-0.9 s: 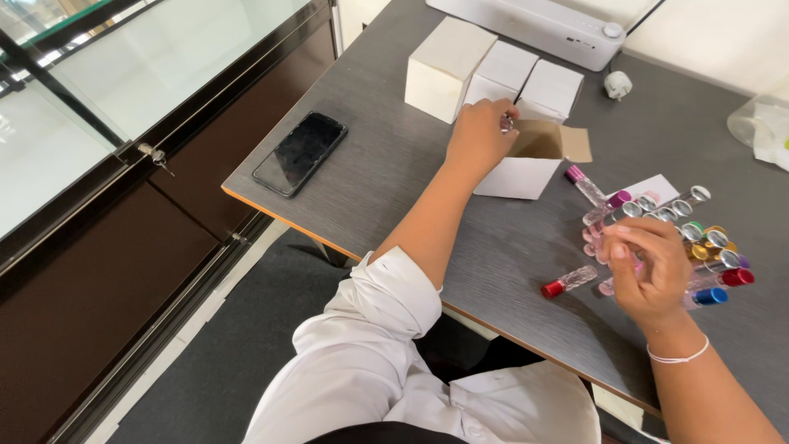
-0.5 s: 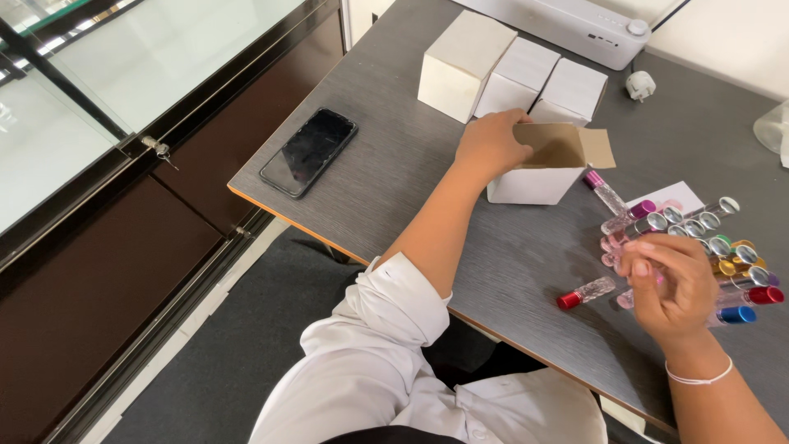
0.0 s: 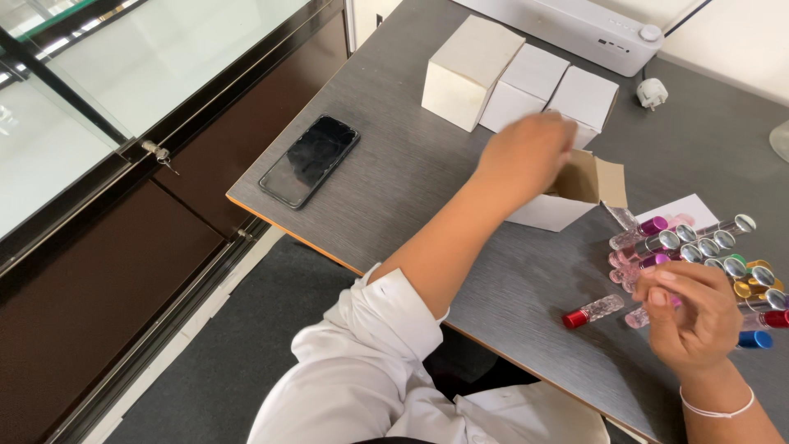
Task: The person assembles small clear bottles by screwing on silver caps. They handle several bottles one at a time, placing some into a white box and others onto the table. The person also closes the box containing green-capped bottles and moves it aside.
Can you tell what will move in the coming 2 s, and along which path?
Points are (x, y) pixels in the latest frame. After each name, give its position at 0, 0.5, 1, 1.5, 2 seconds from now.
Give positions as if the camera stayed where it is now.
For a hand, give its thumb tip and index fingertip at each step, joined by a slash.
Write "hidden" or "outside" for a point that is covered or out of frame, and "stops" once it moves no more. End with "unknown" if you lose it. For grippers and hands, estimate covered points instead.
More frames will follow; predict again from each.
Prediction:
left hand: (563, 154)/(558, 155) (547, 194)/(552, 193) (566, 185)/(572, 182) (600, 138)/(642, 76) (530, 157)/(548, 155)
right hand: (660, 286)/(661, 278) (668, 288)/(669, 278) (671, 292)/(672, 280) (676, 304)/(674, 296) (673, 309)/(669, 300)

